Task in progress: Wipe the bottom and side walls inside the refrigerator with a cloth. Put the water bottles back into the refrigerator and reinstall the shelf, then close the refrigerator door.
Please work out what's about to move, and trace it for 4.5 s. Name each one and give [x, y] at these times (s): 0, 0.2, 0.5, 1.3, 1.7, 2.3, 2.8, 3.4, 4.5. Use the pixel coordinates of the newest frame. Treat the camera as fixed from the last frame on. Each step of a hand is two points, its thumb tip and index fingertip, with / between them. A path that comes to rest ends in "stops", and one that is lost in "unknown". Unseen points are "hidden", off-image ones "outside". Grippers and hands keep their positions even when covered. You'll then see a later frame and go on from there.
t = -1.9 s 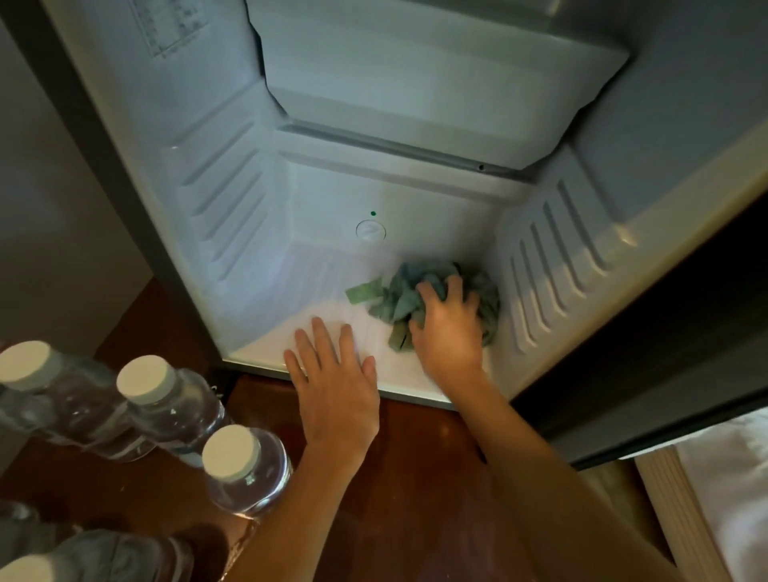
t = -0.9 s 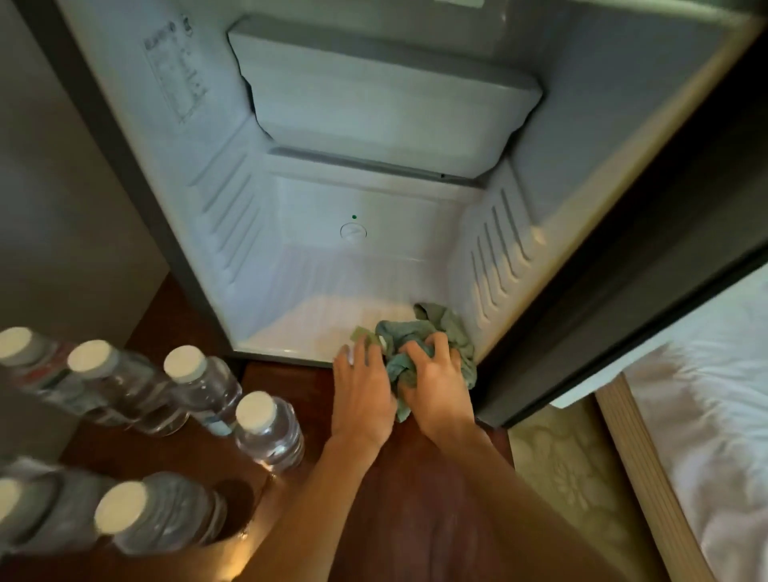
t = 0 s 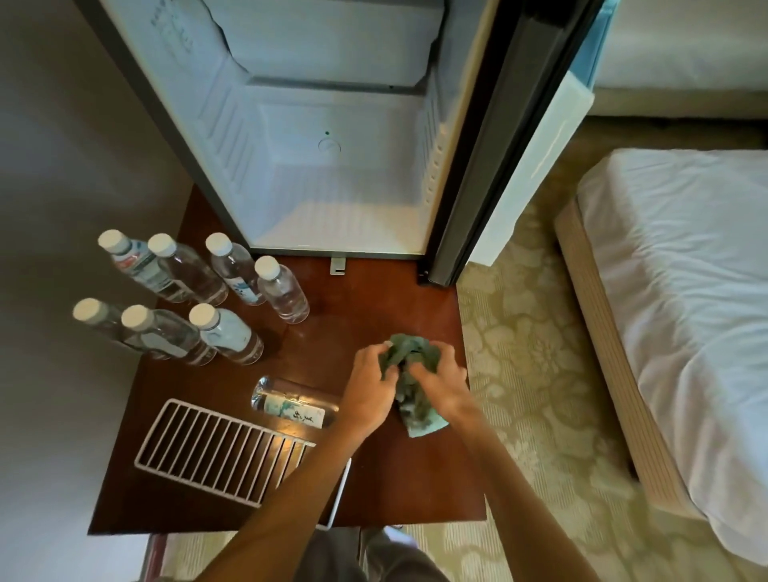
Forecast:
clear water bottle: [295, 404] [295, 404] [295, 404] [301, 410] [300, 365] [277, 356] [284, 347] [295, 132] [283, 130]
clear water bottle: [283, 292] [283, 292] [283, 292] [283, 292] [283, 292] [283, 291] [296, 278] [340, 143] [314, 139]
left hand: [395, 363]/[391, 343] [398, 366]/[393, 336] [398, 384]/[399, 354] [303, 436]/[320, 392] [319, 383]/[298, 345] [302, 368]/[266, 331] [312, 360]/[276, 327] [319, 145]/[282, 120] [293, 142]/[271, 122]
right hand: [411, 363]/[431, 344] [400, 377]/[413, 339] [399, 391]/[414, 363] [349, 424]/[353, 399] [300, 368]/[315, 346] [269, 301]/[288, 253] [274, 285]/[294, 252] [320, 146]/[344, 117] [293, 145]/[324, 121]

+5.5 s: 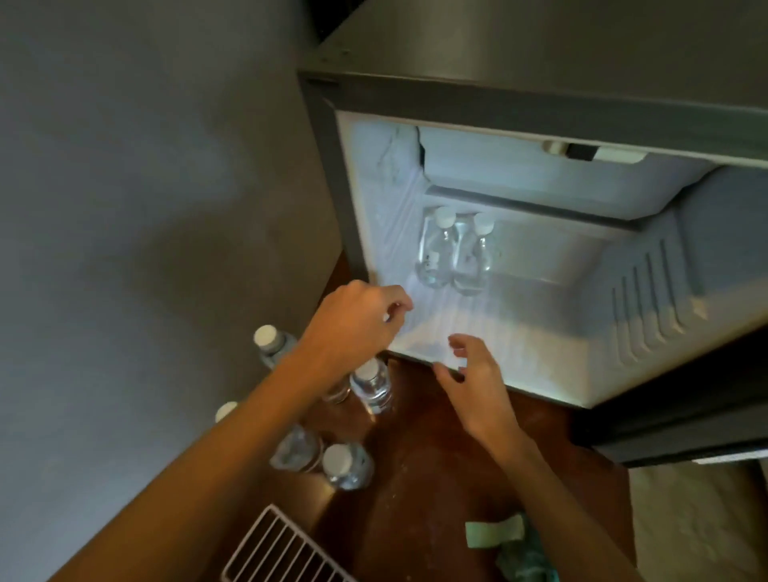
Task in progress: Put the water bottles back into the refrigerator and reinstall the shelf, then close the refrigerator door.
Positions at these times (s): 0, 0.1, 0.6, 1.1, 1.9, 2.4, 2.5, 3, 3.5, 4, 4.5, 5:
clear water bottle: [336, 389] [336, 389] [326, 379] [483, 326] [515, 261] [516, 261] [516, 261] [516, 252] stops
clear water bottle: [371, 384] [371, 384] [373, 384] [541, 317] [550, 263] stops
water bottle with red and blue label: [277, 348] [277, 348] [277, 348] [277, 348] [277, 348] [277, 348] [277, 348] [277, 348] [286, 359] [304, 373] [447, 301] [436, 282]
clear water bottle: [347, 466] [347, 466] [347, 466] [347, 466] [347, 466] [347, 466] [347, 466] [347, 466] [351, 462] [401, 429] [488, 283] [472, 276]
left hand: [400, 308]/[407, 306] [353, 331]/[354, 322] [318, 379]/[324, 355] [487, 324]/[490, 298] [530, 241]/[517, 210] [525, 240]/[520, 228] [520, 239]/[516, 231] [377, 331]/[378, 336] [273, 353]/[269, 329] [319, 360]/[296, 343] [455, 276]/[440, 252] [428, 265]/[434, 230]
right hand: [436, 365]/[453, 337] [395, 396]/[414, 355] [357, 398]/[376, 363] [517, 339]/[558, 305] [531, 274]/[569, 251] [533, 275]/[572, 253] [529, 278]/[573, 256] [402, 449]/[405, 395] [344, 488]/[345, 433] [377, 449]/[405, 400] [472, 295]/[502, 261] [458, 287]/[487, 255]

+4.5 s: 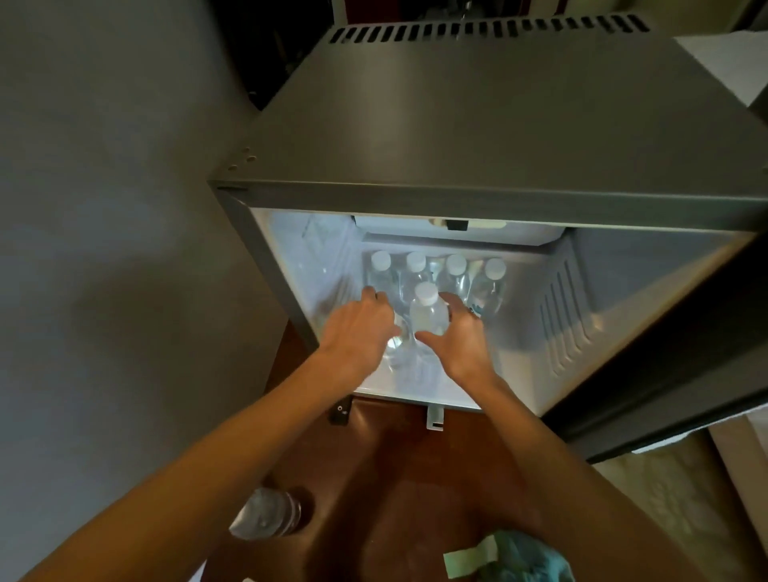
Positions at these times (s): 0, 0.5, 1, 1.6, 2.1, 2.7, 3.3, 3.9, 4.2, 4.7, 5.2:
water bottle with red and blue label: [392, 342] [384, 321] [382, 325] [375, 311] stops
clear water bottle: [194, 512] [194, 512] [194, 512] [194, 512] [216, 515] [413, 420] [453, 328] [454, 325] stops
clear water bottle: [264, 514] [264, 514] [264, 514] [264, 514] [272, 499] [456, 402] [484, 324] [487, 329] stops
left hand: [393, 320]/[377, 299] [372, 308]/[373, 276] [361, 315]/[385, 269] [203, 435]/[209, 430] [221, 511]/[219, 480] [412, 407]/[404, 385] [463, 301]/[455, 284] [455, 324]/[455, 288] [343, 449]/[352, 437] outside outside
right hand: [415, 333]/[437, 297] [403, 325]/[426, 291] [399, 334]/[437, 298] [258, 545]/[260, 471] [250, 539]/[259, 491] [442, 410]/[469, 380] [478, 327]/[498, 310] [482, 359]/[509, 335] [419, 493]/[421, 463] outside outside

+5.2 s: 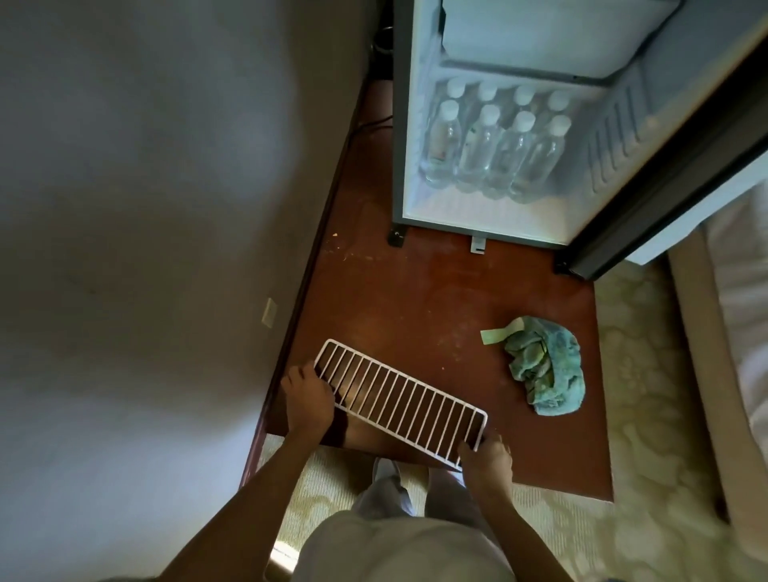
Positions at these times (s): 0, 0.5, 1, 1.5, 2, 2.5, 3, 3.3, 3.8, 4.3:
white wire shelf: [398, 403] [431, 354] [526, 196] [533, 164] [528, 160] [526, 147] [523, 147] [526, 132] [529, 115] [529, 116]
left hand: [319, 383]/[311, 366] [330, 349]/[339, 334] [405, 198]/[410, 186] [409, 168]/[413, 163] [410, 168]/[410, 160] [414, 154]/[418, 156] [413, 156]/[414, 158] [420, 152]/[424, 153] [446, 143]/[449, 148] [445, 141]/[451, 145]
right hand: [464, 448]/[476, 439] [528, 384]/[515, 371] [619, 232]/[630, 213] [624, 197]/[619, 186] [629, 195]/[622, 187] [626, 190]/[622, 186] [619, 197]/[618, 191] [607, 197]/[603, 181] [601, 163]/[586, 164] [601, 164]/[582, 163]

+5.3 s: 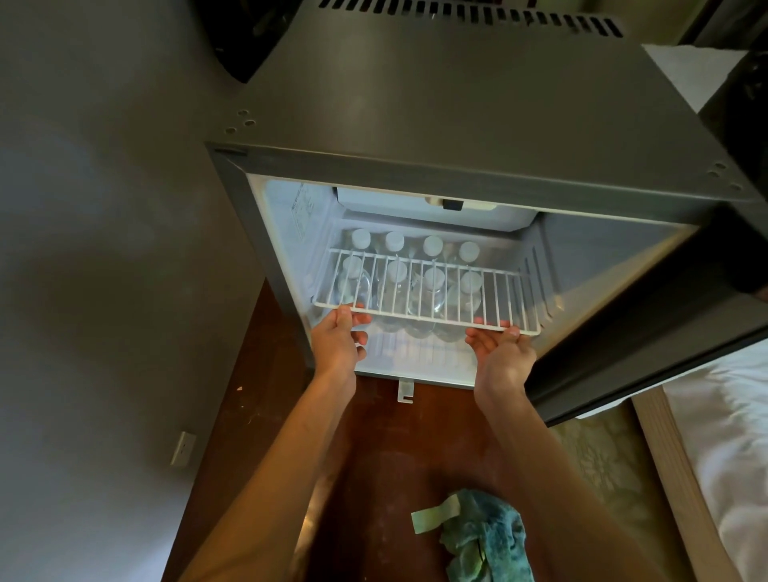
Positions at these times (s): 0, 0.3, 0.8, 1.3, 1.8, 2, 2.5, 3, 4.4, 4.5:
left hand: [345, 306]/[365, 305] [345, 305]/[365, 306] [344, 304]/[366, 305] [346, 302]/[366, 306] [345, 300]/[365, 305] [345, 302]/[365, 306] [346, 299]/[365, 304] [358, 282]/[368, 307] [358, 172]/[387, 108] [357, 169]/[386, 106]
right hand: [515, 331]/[499, 325] [516, 332]/[499, 326] [515, 327]/[497, 323] [516, 329]/[499, 322] [516, 326]/[498, 321] [516, 324]/[497, 319] [515, 324]/[495, 319] [494, 321]/[477, 322] [389, 324]/[381, 286] [394, 334]/[385, 295]

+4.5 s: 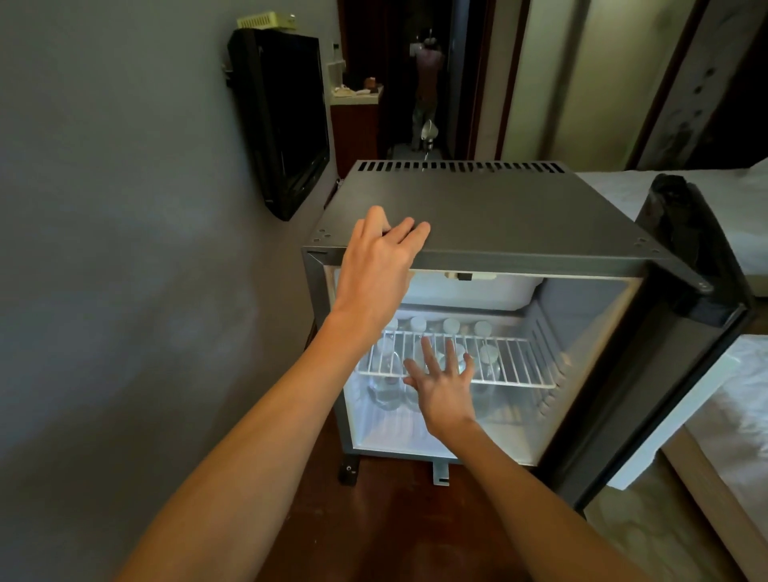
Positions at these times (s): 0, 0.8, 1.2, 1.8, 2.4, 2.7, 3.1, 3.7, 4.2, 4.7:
black refrigerator door: [668, 350] [668, 350] [668, 350] [668, 350] [668, 350] [668, 350] [668, 350] [668, 350] [668, 350] [687, 345]
left hand: [396, 260]/[415, 220] [396, 261]/[413, 221] [396, 259]/[414, 221] [394, 282]/[416, 227] [475, 516]/[493, 496] outside outside outside outside [708, 404]/[736, 395]
right hand: [427, 406]/[415, 370] [413, 372]/[410, 356] [410, 366]/[408, 351] [416, 374]/[429, 344] [528, 577]/[526, 538] outside outside outside outside [664, 455]/[657, 466]

